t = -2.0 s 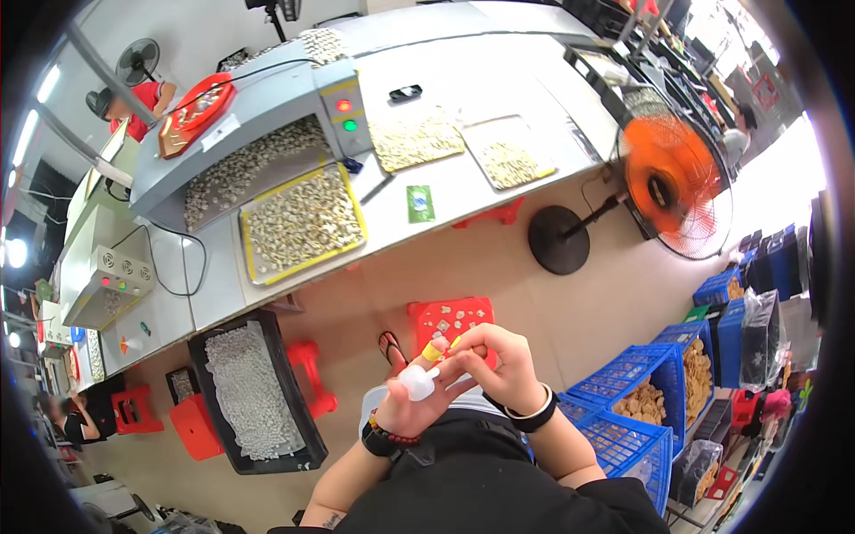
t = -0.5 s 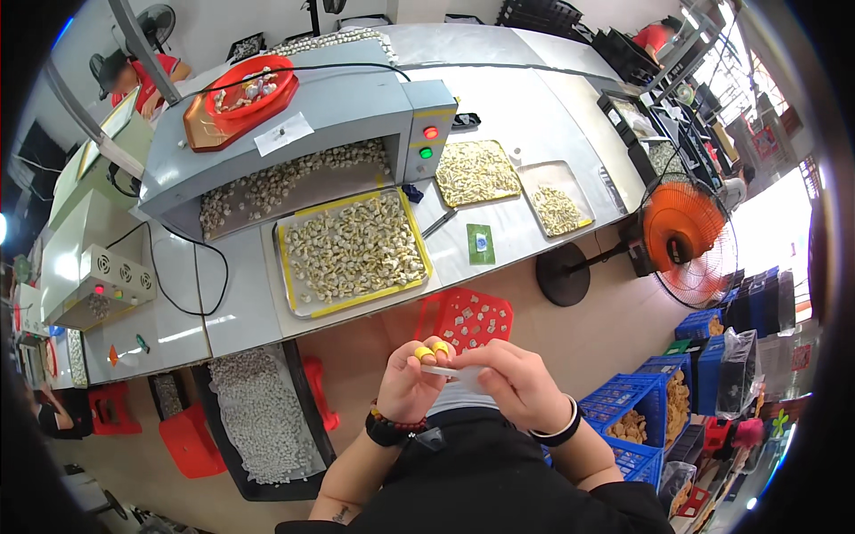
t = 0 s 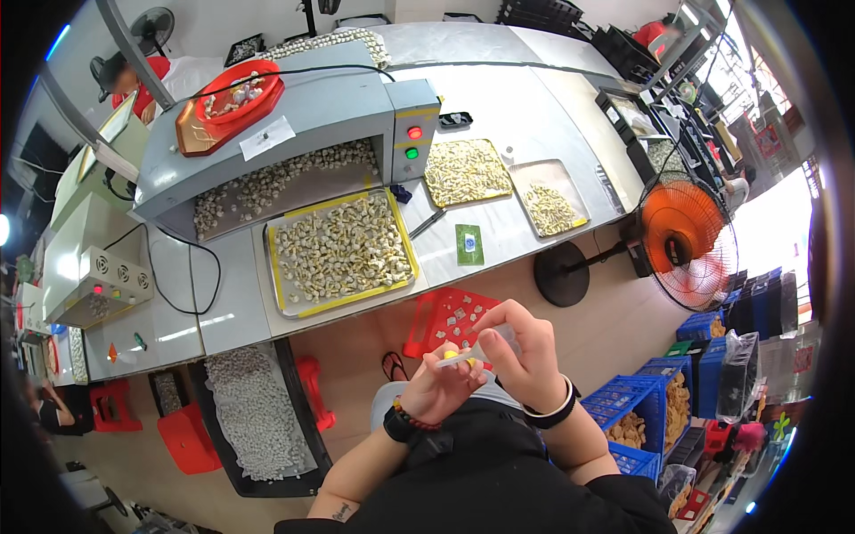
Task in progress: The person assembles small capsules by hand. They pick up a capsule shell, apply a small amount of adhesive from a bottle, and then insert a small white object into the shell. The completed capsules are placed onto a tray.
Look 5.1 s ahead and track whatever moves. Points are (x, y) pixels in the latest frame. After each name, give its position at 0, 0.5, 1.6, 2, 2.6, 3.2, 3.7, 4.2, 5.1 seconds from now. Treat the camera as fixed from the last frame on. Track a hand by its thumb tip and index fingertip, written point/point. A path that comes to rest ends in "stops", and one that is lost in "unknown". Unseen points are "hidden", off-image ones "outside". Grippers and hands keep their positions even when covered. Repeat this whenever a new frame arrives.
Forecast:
small translucent glue bottle: (492, 344) (501, 342) (502, 350) (503, 349) (536, 335) (550, 330) (557, 328) (557, 328) (565, 323)
left hand: (427, 355)/(451, 365) (426, 355)/(452, 376) (429, 364)/(451, 388) (429, 365)/(450, 388) (441, 346)/(454, 380) (450, 346)/(452, 381) (473, 359)/(481, 372) (478, 356)/(496, 353) (476, 357)/(489, 357)
right hand: (484, 333)/(485, 331) (498, 327)/(494, 333) (500, 332)/(495, 340) (501, 332)/(496, 340) (553, 309)/(527, 318) (571, 303)/(546, 312) (580, 304)/(552, 311) (579, 304)/(554, 312) (585, 295)/(559, 310)

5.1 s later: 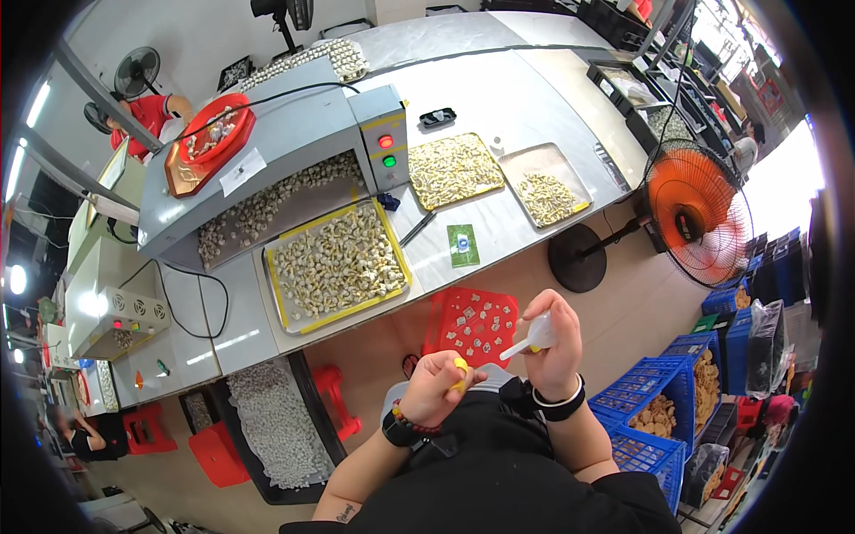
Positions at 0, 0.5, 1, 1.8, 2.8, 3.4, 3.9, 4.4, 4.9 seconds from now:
small translucent glue bottle: (540, 332) (542, 332) (544, 330) (445, 350) (444, 362) (458, 356) (508, 317) (518, 297) (474, 171)
left hand: (447, 370)/(461, 370) (461, 361)/(469, 360) (453, 348)/(459, 372) (448, 366)/(434, 333) (431, 360)/(436, 326) (428, 364)/(422, 317) (373, 338)/(390, 337) (356, 356)/(378, 368) (313, 412)/(326, 416)
right hand: (561, 300)/(533, 318) (559, 300)/(533, 321) (559, 296)/(532, 318) (481, 320)/(457, 335) (500, 311)/(492, 355) (449, 372)/(460, 329) (495, 339)/(508, 303) (510, 312)/(520, 282) (472, 187)/(477, 171)

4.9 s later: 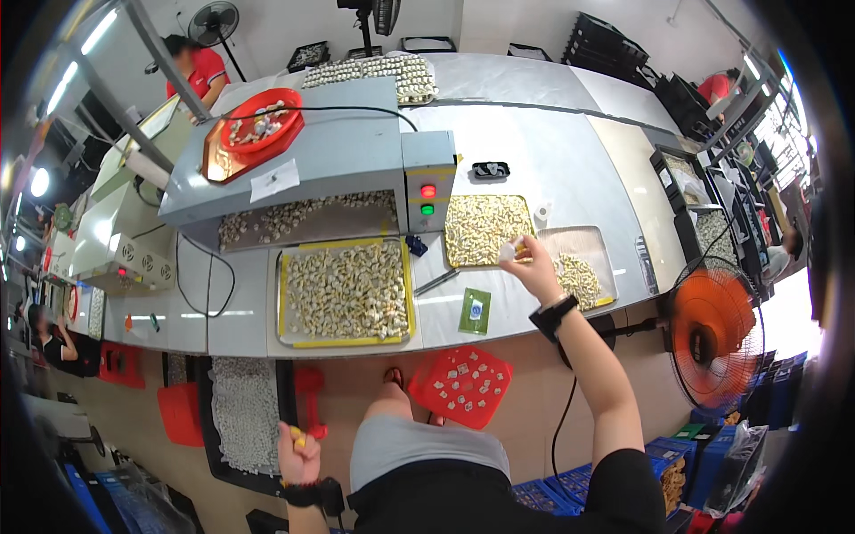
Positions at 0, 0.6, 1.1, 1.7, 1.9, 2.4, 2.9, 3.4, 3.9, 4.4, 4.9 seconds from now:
small translucent glue bottle: (508, 251) hidden hidden (464, 190) stops
left hand: (281, 431)/(292, 438) (284, 367)/(290, 377) (322, 310)/(325, 315) (381, 302)/(386, 315) (427, 310)/(438, 320) (494, 327)/(493, 332) (456, 361)/(462, 365) (387, 308)/(393, 313) (368, 210)/(361, 191) (355, 207)/(351, 198) (445, 359)/(445, 359)
right hand: (501, 263)/(512, 247) (475, 198)/(472, 192) (591, 276)/(587, 294) (592, 299)/(586, 319) (544, 309)/(541, 313) (517, 331)/(509, 337) (516, 358)/(510, 368) (534, 359)/(526, 370) (584, 357)/(567, 369) (566, 334)/(567, 333) (513, 258)/(510, 253)

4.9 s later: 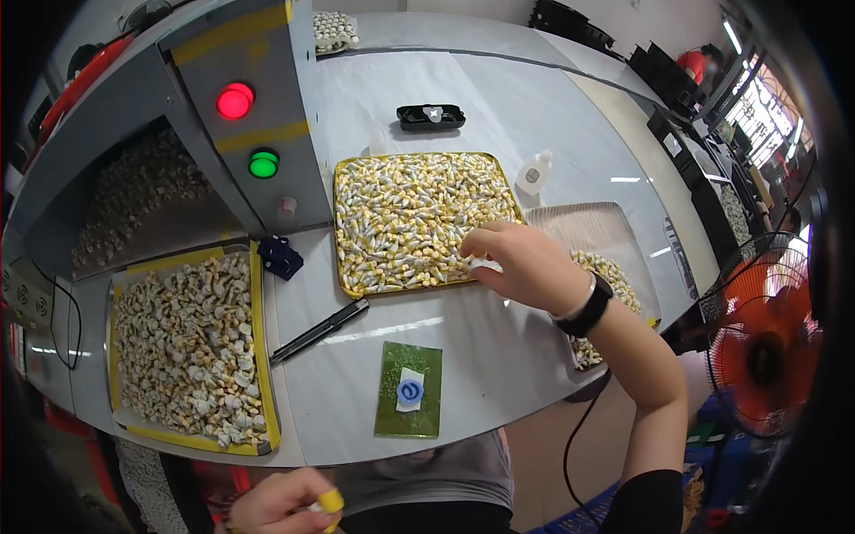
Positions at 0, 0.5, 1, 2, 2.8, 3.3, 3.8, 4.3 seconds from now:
white figurine body shell: hidden (379, 434) (360, 442) (358, 444) (431, 457) (445, 472) stops
small white and yellow limb piece: hidden hidden (434, 394) (414, 396) (436, 449) (442, 453) (448, 457) (453, 461)
left hand: (333, 513)/(337, 508) (372, 436)/(398, 421) (344, 448)/(387, 425) (337, 450)/(388, 433) (410, 444)/(446, 457) (435, 445)/(463, 469) (434, 449)/(457, 470) (437, 452)/(455, 480)
right hand: (483, 267)/(477, 256) (481, 256)/(469, 241) (463, 396)/(447, 386) (443, 409)/(427, 394) (454, 446)/(443, 446) (465, 453)/(454, 442) (460, 456)/(453, 452) (467, 459)/(466, 457)

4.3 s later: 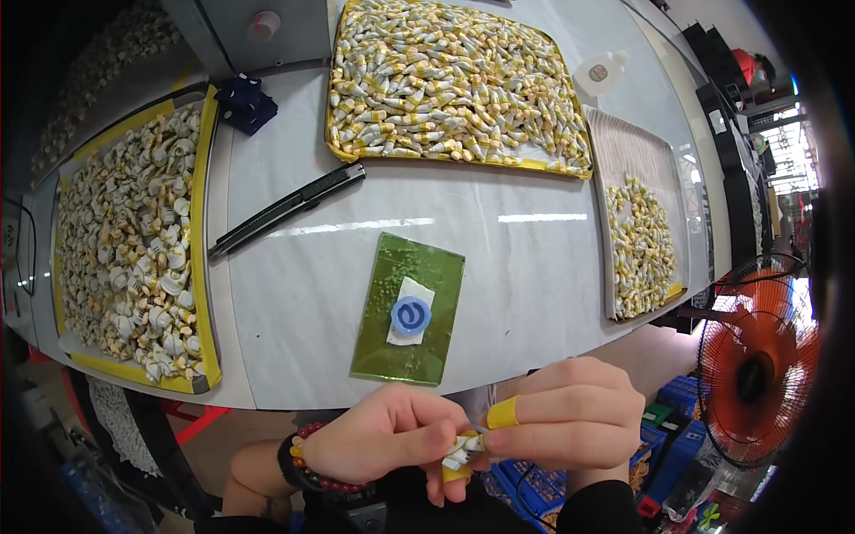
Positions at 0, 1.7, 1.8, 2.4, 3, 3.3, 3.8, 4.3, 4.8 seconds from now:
white figurine body shell: (456, 457) (342, 445) (341, 446) (340, 456) (416, 472) (428, 470) (440, 473) (443, 448) (452, 458)
small white and yellow limb piece: (473, 443) (341, 468) (342, 468) (358, 475) (440, 484) (452, 480) (463, 482) (443, 469) (465, 476)
short white and yellow limb piece: hidden (540, 333) (519, 339) (416, 331) (434, 461) (441, 460) (434, 456) (427, 452) (446, 456)
left hand: (449, 426)/(464, 461) (320, 483)/(360, 430) (324, 484)/(360, 428) (359, 493)/(340, 428) (426, 484)/(412, 449) (437, 482)/(428, 454) (448, 480)/(440, 449) (436, 466)/(445, 425) (445, 473)/(453, 449)
right hand: (493, 441)/(494, 442) (568, 329)/(570, 310) (545, 340)/(545, 322) (462, 357)/(434, 329) (447, 462)/(454, 458) (445, 461)/(454, 458) (456, 462)/(466, 455) (475, 452)/(479, 435) (463, 470)/(464, 457)

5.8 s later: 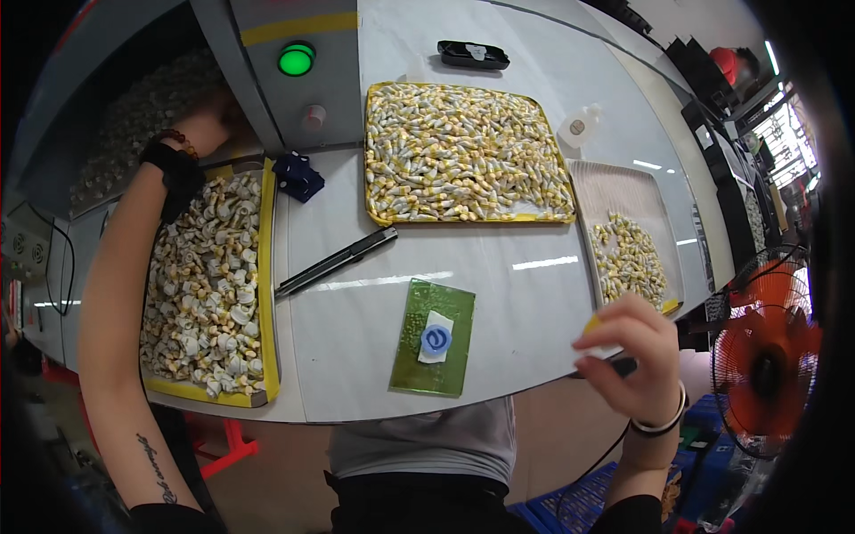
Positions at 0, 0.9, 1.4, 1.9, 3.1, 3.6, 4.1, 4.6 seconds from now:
white figurine body shell: hidden (332, 497) (396, 456) (397, 433) (440, 442) (456, 447) (456, 440) (413, 424)
small white and yellow limb piece: hidden hidden (487, 348) (450, 337) hidden hidden (472, 442) (426, 437)
left hand: (231, 122)/(239, 96) outside/(355, 502) (381, 486)/(407, 440) (396, 457)/(405, 417) (425, 424)/(445, 437) (441, 434)/(456, 437) (469, 451)/(458, 418) (429, 445)/(402, 402)
right hand: (577, 354)/(583, 337) (535, 169)/(538, 165) (494, 350)/(495, 338) (485, 351)/(464, 331) (464, 424)/(452, 408) (475, 428)/(468, 411) (500, 438)/(489, 431) (637, 260)/(634, 244)

